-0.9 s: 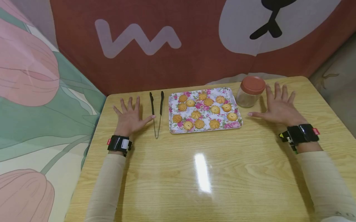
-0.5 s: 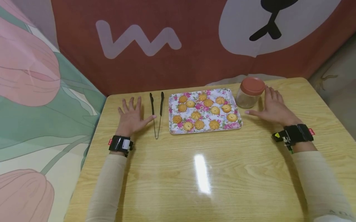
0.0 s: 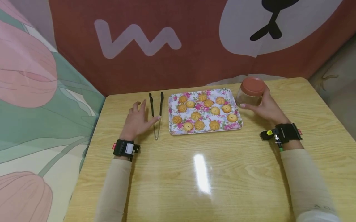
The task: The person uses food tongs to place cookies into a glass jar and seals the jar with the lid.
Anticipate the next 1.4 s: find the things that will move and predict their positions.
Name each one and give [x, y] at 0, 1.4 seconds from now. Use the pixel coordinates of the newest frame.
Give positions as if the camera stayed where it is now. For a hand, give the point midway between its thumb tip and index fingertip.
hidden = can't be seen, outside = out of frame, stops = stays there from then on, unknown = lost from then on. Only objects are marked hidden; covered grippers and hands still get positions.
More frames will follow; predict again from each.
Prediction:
clear glass jar: [248, 97] [249, 87]
reddish-brown jar lid: [254, 86] [256, 78]
left hand: [154, 108] [184, 103]
right hand: [253, 93] [251, 84]

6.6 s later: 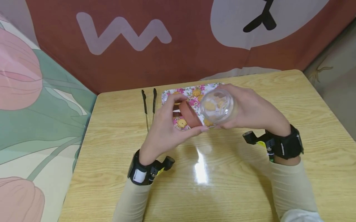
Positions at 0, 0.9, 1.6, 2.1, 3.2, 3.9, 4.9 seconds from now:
clear glass jar: [217, 107] [249, 79] [247, 87] [245, 90] stops
reddish-brown jar lid: [190, 115] [212, 140] [213, 147] [211, 144] [210, 141] stops
left hand: [199, 115] [220, 143] [218, 147] [214, 144] [213, 140] [168, 102] [152, 109]
right hand: [217, 111] [246, 76] [246, 83] [244, 86] stops

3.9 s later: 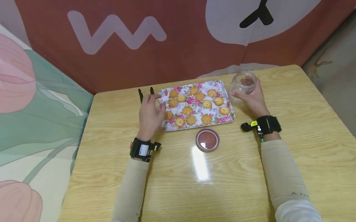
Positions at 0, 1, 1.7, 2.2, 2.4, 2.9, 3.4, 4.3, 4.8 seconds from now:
black-tipped metal tongs: [147, 102] [146, 110] [148, 99] [157, 109] [158, 111] [159, 111] [161, 110] [163, 106] [174, 99]
golden swirl cookie: [173, 103] [173, 103] [173, 103] [173, 103] [173, 103] [172, 102] [173, 101] [175, 95] [187, 88]
left hand: [165, 100] [148, 108] [151, 98] [156, 110] [158, 112] [160, 113] [161, 112] [162, 107] [172, 99]

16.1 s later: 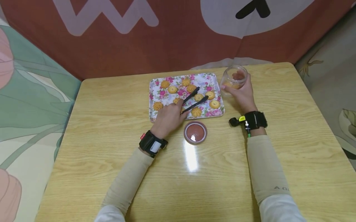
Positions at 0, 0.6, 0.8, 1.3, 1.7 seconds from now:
pale golden swirl cookie: [199, 97] [198, 97] [197, 96] [198, 92] [201, 89]

